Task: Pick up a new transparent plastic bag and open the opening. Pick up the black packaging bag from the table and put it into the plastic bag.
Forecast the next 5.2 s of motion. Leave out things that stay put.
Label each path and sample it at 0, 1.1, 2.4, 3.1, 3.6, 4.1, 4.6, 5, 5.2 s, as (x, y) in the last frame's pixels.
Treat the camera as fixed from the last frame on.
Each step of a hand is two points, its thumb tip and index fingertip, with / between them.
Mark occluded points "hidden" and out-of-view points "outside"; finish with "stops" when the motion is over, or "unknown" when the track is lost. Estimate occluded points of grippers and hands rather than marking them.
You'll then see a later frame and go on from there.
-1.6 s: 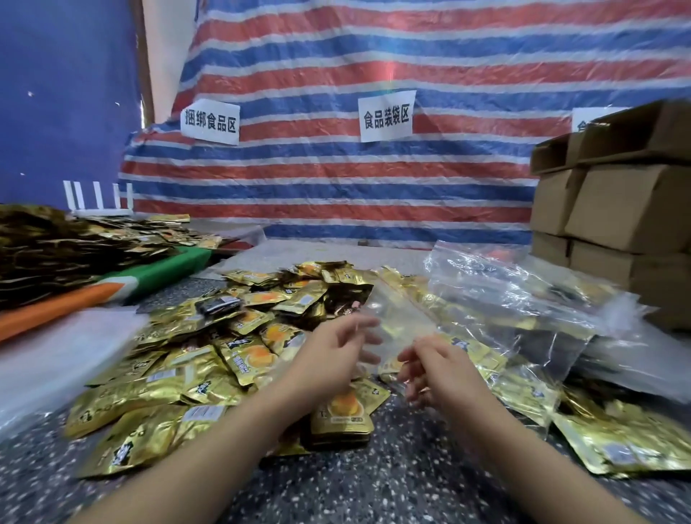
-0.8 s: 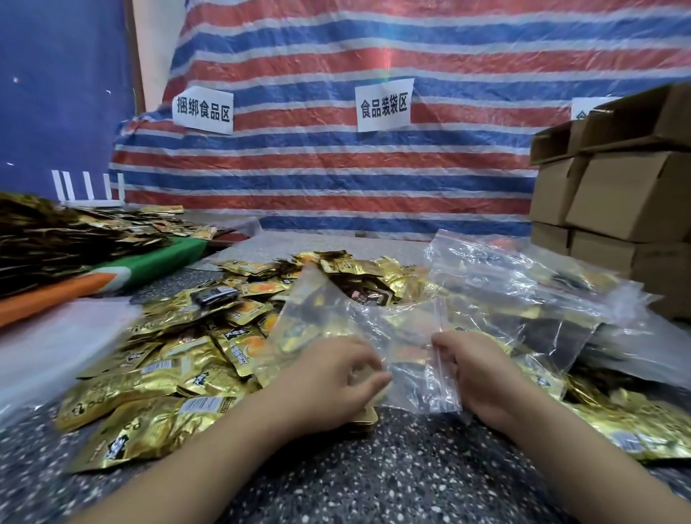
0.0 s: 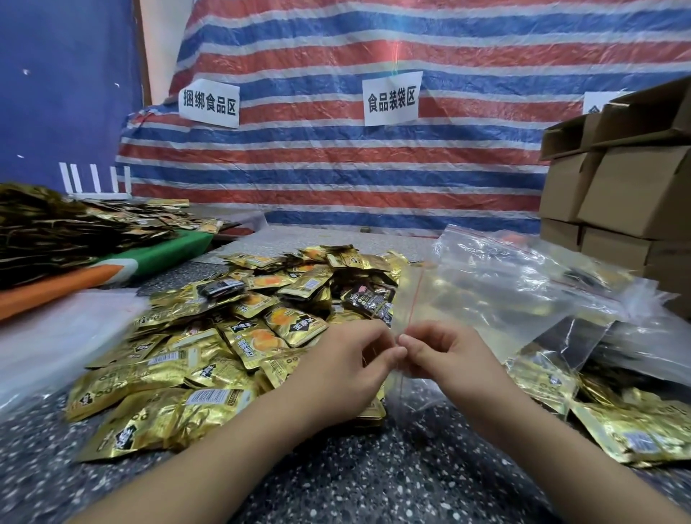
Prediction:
clear zip bag with red seal: (475, 324) (487, 335) (466, 384) (437, 407) (434, 408) (439, 412) (434, 425) (402, 415) (405, 414)
bundle of black snack packets: (367, 300) (367, 300) (367, 300) (364, 307) (350, 293) (429, 232) (401, 306) (409, 326) (416, 326)
left hand: (405, 348)/(397, 358) (400, 358)/(393, 366) (404, 339)/(386, 366) (379, 339)/(359, 371) (372, 331)/(350, 364) (375, 327)/(343, 365) (366, 328)/(334, 359) (378, 302)/(371, 287) (369, 307)/(382, 332)
right hand: (396, 340)/(388, 346) (386, 337)/(392, 354) (450, 302)/(462, 336) (368, 301)/(377, 293) (348, 300)/(351, 278) (457, 229)/(445, 220) (425, 315)/(414, 282) (433, 329)/(419, 300) (437, 330)/(423, 304)

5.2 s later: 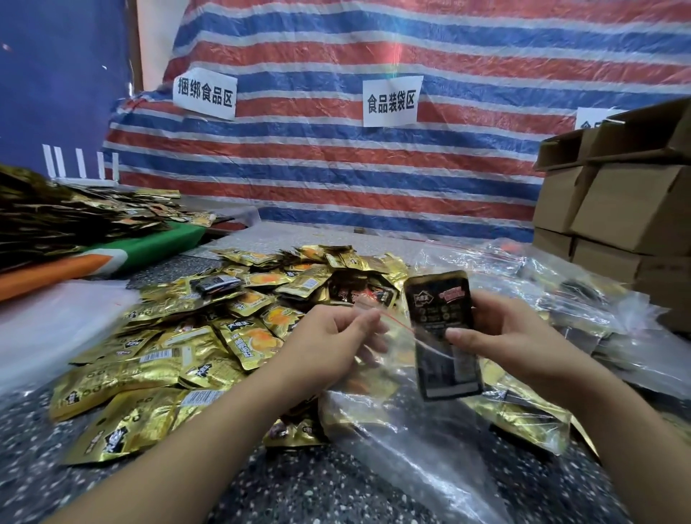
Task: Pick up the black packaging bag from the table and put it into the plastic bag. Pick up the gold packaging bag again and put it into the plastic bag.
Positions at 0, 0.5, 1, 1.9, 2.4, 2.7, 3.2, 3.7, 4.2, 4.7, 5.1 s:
clear zip bag with red seal: (410, 421) (412, 434) (416, 437) (421, 392) (411, 386) (400, 397) (401, 407) (393, 411) (390, 402) (396, 411) (398, 410)
bundle of black snack packets: (444, 335) (443, 378) (441, 376) (424, 408) (423, 447) (412, 448) (412, 452) stops
bundle of gold snack packets: hidden hidden hidden hidden hidden hidden hidden hidden (400, 294) (408, 288) (414, 285)
left hand: (376, 311)/(388, 336) (390, 313)/(405, 356) (388, 301)/(405, 353) (367, 275)/(395, 305) (375, 295)/(395, 304) (357, 290)/(376, 316) (375, 296)/(391, 333) (359, 295)/(373, 339) (350, 286)/(373, 317) (360, 302)/(377, 338) (368, 299)/(385, 331)
right hand: (444, 336)/(431, 309) (436, 371)/(428, 364) (430, 362)/(429, 357) (460, 293)/(448, 297) (450, 291)/(446, 294) (432, 306)/(428, 310) (379, 322)/(386, 340) (368, 344)/(360, 348) (418, 290)/(418, 286) (411, 299)/(414, 290) (414, 296)/(410, 293)

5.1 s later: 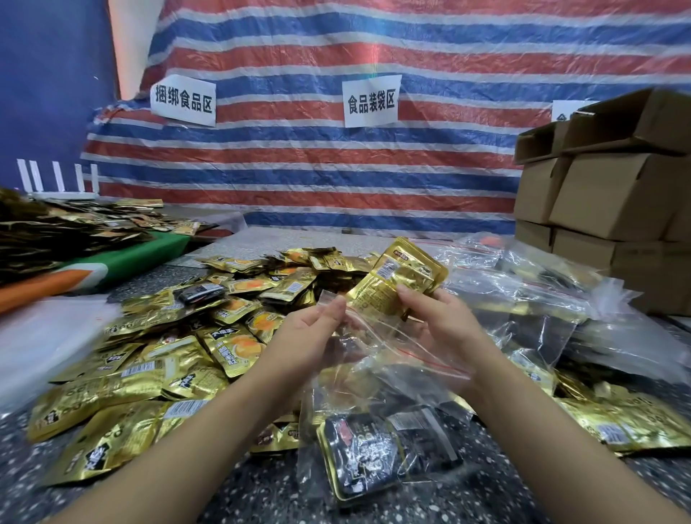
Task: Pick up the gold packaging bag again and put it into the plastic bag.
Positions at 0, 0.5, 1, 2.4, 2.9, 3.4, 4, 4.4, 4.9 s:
clear zip bag with red seal: (380, 408) (382, 399) (379, 403) (384, 417) (376, 394) (369, 363) (392, 370) (381, 376) (380, 384)
bundle of black snack packets: (389, 451) (389, 447) (391, 448) (395, 459) (385, 453) (373, 435) (399, 453) stops
bundle of gold snack packets: (393, 284) (451, 248) (413, 284) (386, 389) (372, 376) (366, 364) (392, 375) (374, 385) (374, 389)
left hand: (346, 300)/(364, 331) (345, 301)/(361, 324) (333, 294)/(351, 323) (360, 303)/(380, 331) (320, 280)/(356, 307) (294, 249)/(335, 264) (359, 312)/(383, 328) (328, 279)/(345, 295) (320, 280)/(338, 291)
right hand: (393, 295)/(390, 292) (462, 246)/(454, 239) (424, 278)/(412, 265) (367, 359)/(355, 365) (417, 277)/(409, 270) (407, 296)/(391, 308) (424, 279)/(412, 288) (421, 289)/(405, 289) (425, 292)/(416, 289)

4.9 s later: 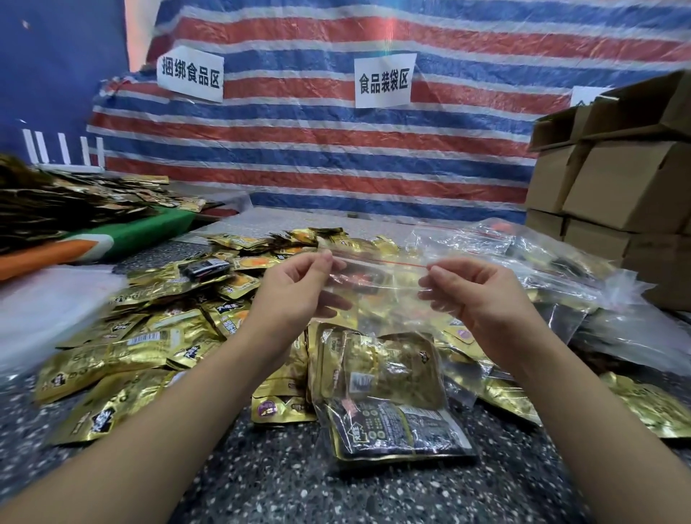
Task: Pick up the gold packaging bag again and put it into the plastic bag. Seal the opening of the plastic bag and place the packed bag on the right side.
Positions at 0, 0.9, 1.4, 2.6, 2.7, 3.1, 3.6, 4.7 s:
clear zip bag with red seal: (383, 362) (374, 367) (377, 369) (373, 368) (373, 368) (372, 368) (375, 367) (390, 349)
left hand: (327, 256)/(344, 268) (319, 263)/(328, 274) (318, 266)/(331, 275) (309, 261)/(323, 275) (305, 259)/(319, 268) (308, 258)/(323, 267) (308, 257)/(323, 266) (341, 298)/(342, 289)
right hand: (434, 272)/(424, 269) (327, 265)/(333, 276) (326, 267)/(331, 277) (337, 271)/(346, 283) (350, 272)/(361, 284) (404, 280)/(414, 293) (425, 285)/(434, 295) (409, 362)/(396, 342)

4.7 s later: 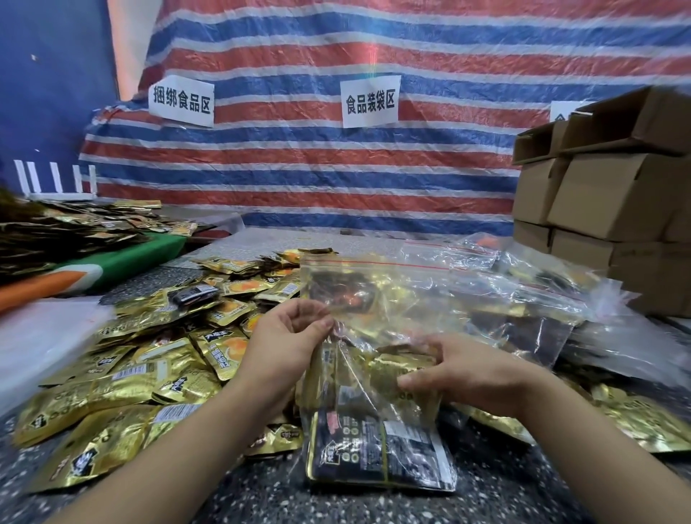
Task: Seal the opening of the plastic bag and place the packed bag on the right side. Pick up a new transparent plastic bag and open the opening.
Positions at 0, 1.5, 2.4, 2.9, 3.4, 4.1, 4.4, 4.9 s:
clear zip bag with red seal: (378, 373) (515, 312) (511, 319) stops
bundle of black snack packets: (380, 449) hidden (523, 383) stops
bundle of gold snack packets: (370, 384) (504, 323) stops
clear zip bag with red seal: hidden hidden hidden hidden hidden outside outside (221, 348)
left hand: (330, 321)/(330, 312) (329, 322)/(337, 329) (114, 294)/(87, 293) (65, 343)/(61, 351) (60, 336)/(57, 338) (23, 333)/(39, 303) (27, 326)/(89, 263) (281, 301)/(317, 265)
right hand: (399, 384)/(386, 364) (467, 320)/(467, 338) (413, 326)/(416, 337) (411, 328)/(421, 349) (412, 329)/(425, 351) (410, 330)/(423, 352) (410, 331)/(426, 353) (397, 328)/(397, 353)

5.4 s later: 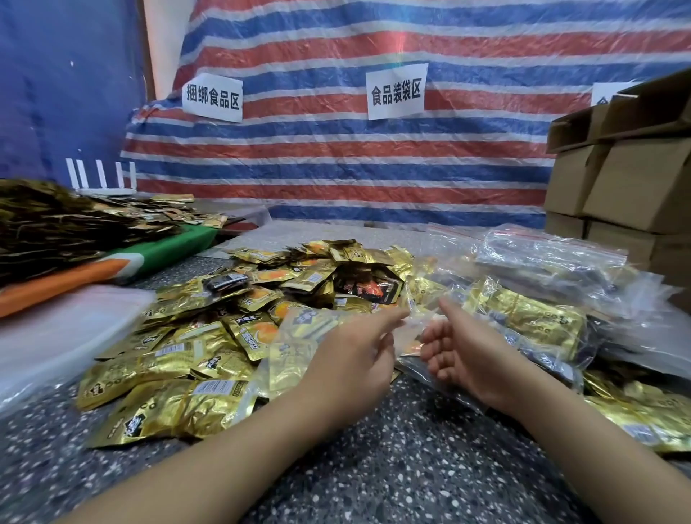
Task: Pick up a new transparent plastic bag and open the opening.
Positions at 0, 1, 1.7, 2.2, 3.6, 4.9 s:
clear zip bag with red seal: (318, 351) (443, 300) (433, 302) (441, 309) (437, 342) (429, 395)
left hand: (392, 336)/(410, 303) (404, 330)/(391, 340) (419, 350)/(384, 351) (402, 351)/(390, 359) (396, 308)/(364, 347) (367, 327)/(341, 355)
right hand: (436, 296)/(418, 343) (409, 308)/(402, 316) (391, 323)/(388, 342) (384, 330)/(396, 348) (473, 296)/(475, 281) (367, 279)/(379, 281)

